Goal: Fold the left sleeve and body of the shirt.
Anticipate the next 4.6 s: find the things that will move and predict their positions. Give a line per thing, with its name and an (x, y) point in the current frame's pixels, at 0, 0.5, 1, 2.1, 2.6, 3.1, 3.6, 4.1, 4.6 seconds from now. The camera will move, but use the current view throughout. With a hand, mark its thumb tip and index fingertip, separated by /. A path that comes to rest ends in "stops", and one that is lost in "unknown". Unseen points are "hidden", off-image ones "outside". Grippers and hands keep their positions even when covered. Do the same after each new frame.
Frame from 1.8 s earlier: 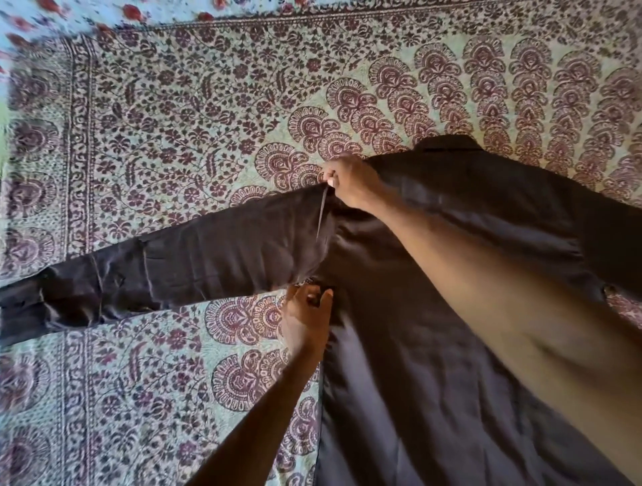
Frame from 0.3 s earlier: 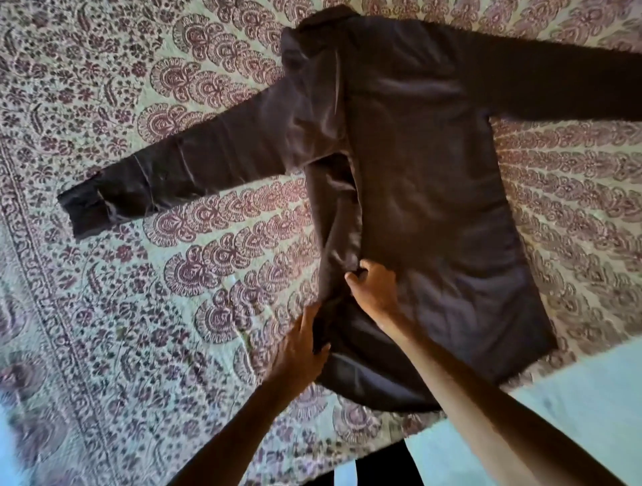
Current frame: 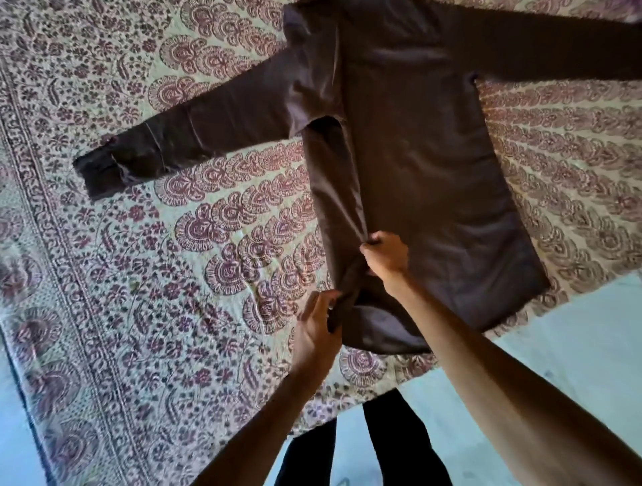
dark brown long-sleeved shirt: (411, 160) (420, 175) (420, 175) (394, 129) (399, 145) (414, 164) (416, 161) (413, 168) (398, 161)
left hand: (336, 319)/(341, 295) (352, 359)/(361, 331) (373, 362)/(367, 355) (173, 137)/(155, 120) (258, 213)/(258, 207) (357, 290)/(358, 282) (365, 320)/(359, 310) (347, 225)/(336, 228) (325, 121)/(312, 134)
right hand: (360, 248)/(359, 246) (377, 278)/(383, 279) (386, 316)/(398, 317) (265, 137)/(265, 133) (322, 142)/(321, 145) (363, 213)/(381, 220) (401, 270)/(405, 264) (384, 202)/(394, 204) (373, 121)/(392, 127)

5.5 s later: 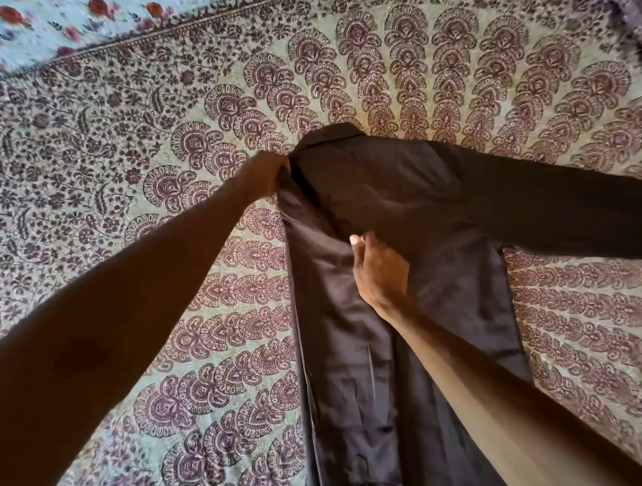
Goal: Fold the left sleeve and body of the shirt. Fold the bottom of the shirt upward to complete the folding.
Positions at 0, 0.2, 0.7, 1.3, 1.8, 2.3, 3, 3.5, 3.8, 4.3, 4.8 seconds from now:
dark brown long-sleeved shirt: (406, 326) (402, 323) (407, 315) (400, 326) (407, 312) (354, 311) (362, 328) (379, 347) (379, 357) (385, 354) (384, 353)
left hand: (276, 177)/(284, 174) (271, 164)/(271, 163) (302, 225)/(299, 208) (401, 233)/(403, 212) (460, 164)/(463, 143) (362, 149)/(358, 136) (373, 220)/(355, 202) (410, 390)/(390, 377) (412, 440)/(395, 413) (394, 463)/(396, 456) outside
right hand: (357, 237)/(363, 247) (346, 242)/(359, 254) (330, 279)/(338, 245) (479, 274)/(502, 264) (489, 265)/(496, 261) (394, 287)/(399, 265) (373, 351)/(380, 309) outside outside outside outside

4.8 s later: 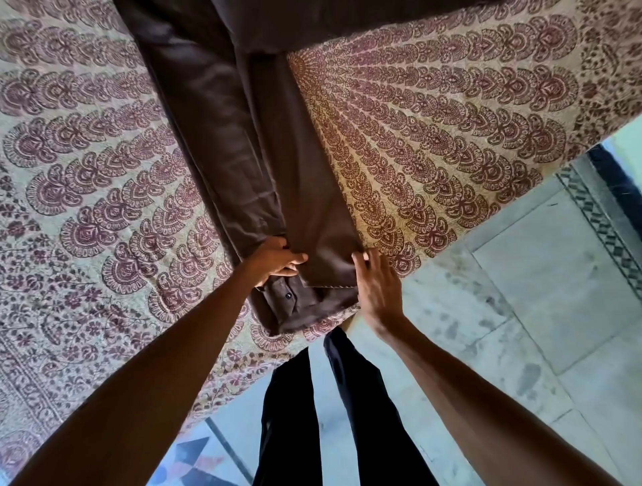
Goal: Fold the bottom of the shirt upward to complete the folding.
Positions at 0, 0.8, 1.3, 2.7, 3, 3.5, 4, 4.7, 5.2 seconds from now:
dark brown long-sleeved shirt: (256, 130) (252, 135) (245, 114) (237, 108) (240, 120) (246, 128) (247, 127) (246, 130) (248, 123)
left hand: (307, 259)/(306, 251) (263, 147)/(257, 155) (204, 7)/outside (239, 57)/(222, 39) (250, 100)/(237, 102) (332, 229)/(331, 227) (335, 211)/(322, 220) (310, 224)/(295, 241) (256, 48)/(252, 21)
right hand: (368, 280)/(360, 261) (332, 155)/(330, 145) (289, 46)/(268, 21) (287, 47)/(288, 42) (288, 137)/(304, 131) (336, 160)/(334, 160) (338, 168)/(346, 157) (327, 158)/(333, 149) (336, 53)/(330, 22)

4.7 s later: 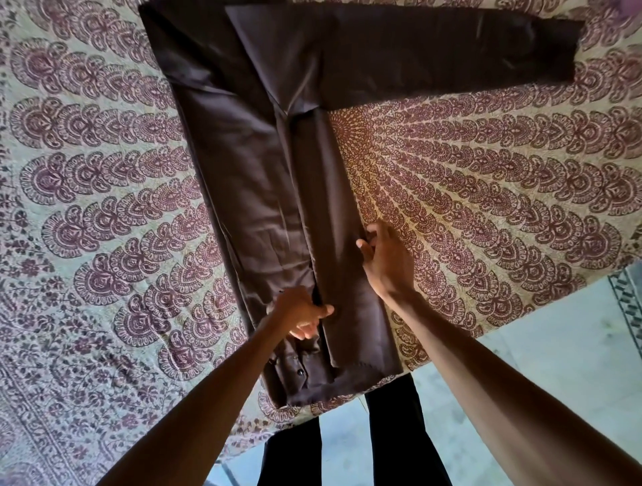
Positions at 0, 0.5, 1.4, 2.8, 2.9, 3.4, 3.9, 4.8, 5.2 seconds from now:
dark brown long-sleeved shirt: (276, 185) (280, 202) (284, 203) (283, 193) stops
left hand: (333, 306)/(315, 320) (301, 112)/(300, 82) (250, 115)/(250, 103) (273, 172)/(269, 177) (270, 174)/(266, 180) (302, 254)/(295, 248) (321, 305)/(304, 302) (343, 343)/(317, 279) (295, 237)/(295, 208)
right hand: (361, 240)/(368, 230) (387, 122)/(386, 88) (403, 97)/(415, 96) (330, 295)/(345, 282) (338, 320)/(348, 295) (355, 325)/(369, 307) (363, 334)/(375, 318) (368, 337)/(355, 284) (352, 246)/(338, 228)

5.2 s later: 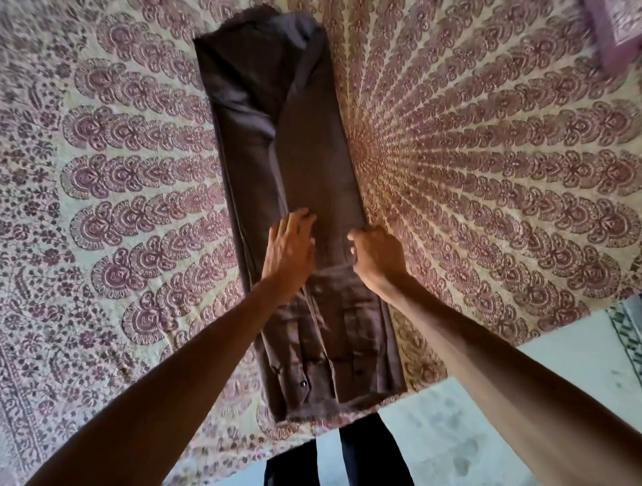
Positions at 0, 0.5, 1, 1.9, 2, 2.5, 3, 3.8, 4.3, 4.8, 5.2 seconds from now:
dark brown long-sleeved shirt: (296, 205) (296, 205) (288, 197) (289, 196) (288, 194) (291, 199) (291, 199) (298, 198) (302, 209) (299, 165) (298, 168)
left hand: (310, 241)/(312, 214) (300, 116)/(303, 86) (301, 42)/(314, 24) (297, 58)/(291, 61) (289, 57)/(285, 60) (317, 72)/(308, 37) (302, 140)/(293, 109) (251, 365)/(275, 352) (274, 372)/(278, 359) (234, 219)/(243, 228) (233, 198)/(234, 218)
right hand: (364, 254)/(351, 236) (316, 158)/(320, 122) (302, 157)/(308, 128) (298, 153)/(310, 125) (297, 153)/(307, 124) (297, 151)/(311, 122) (314, 214)/(332, 184) (403, 339)/(380, 328) (402, 346)/(379, 334) (361, 190)/(358, 199) (349, 174)/(356, 190)

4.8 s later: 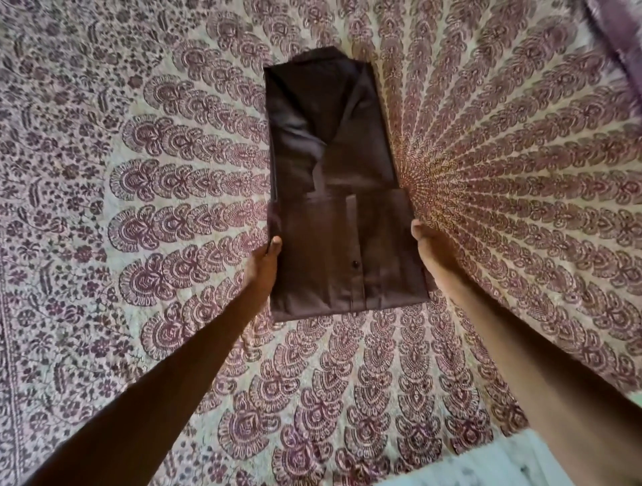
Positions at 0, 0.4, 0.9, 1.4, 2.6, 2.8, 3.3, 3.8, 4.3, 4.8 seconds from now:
dark brown long-sleeved shirt: (339, 195) (338, 198) (335, 199) (334, 197) (325, 136) (326, 134) (327, 139) (327, 144) (328, 149) (328, 151)
left hand: (280, 238)/(285, 249) (281, 217)/(278, 238) (266, 209)/(263, 202) (273, 237)/(288, 233) (270, 147)/(272, 162) (269, 127)/(261, 128) (267, 106)/(263, 118) (262, 90)/(263, 105) (260, 78)/(256, 95) (282, 97)/(277, 116)
right hand: (412, 224)/(405, 234) (404, 207)/(405, 224) (409, 203)/(408, 188) (416, 214)/(394, 218) (393, 136)/(395, 147) (380, 118)/(387, 134) (382, 104)/(388, 112) (384, 86)/(384, 97) (379, 69)/(383, 85) (366, 98)/(365, 99)

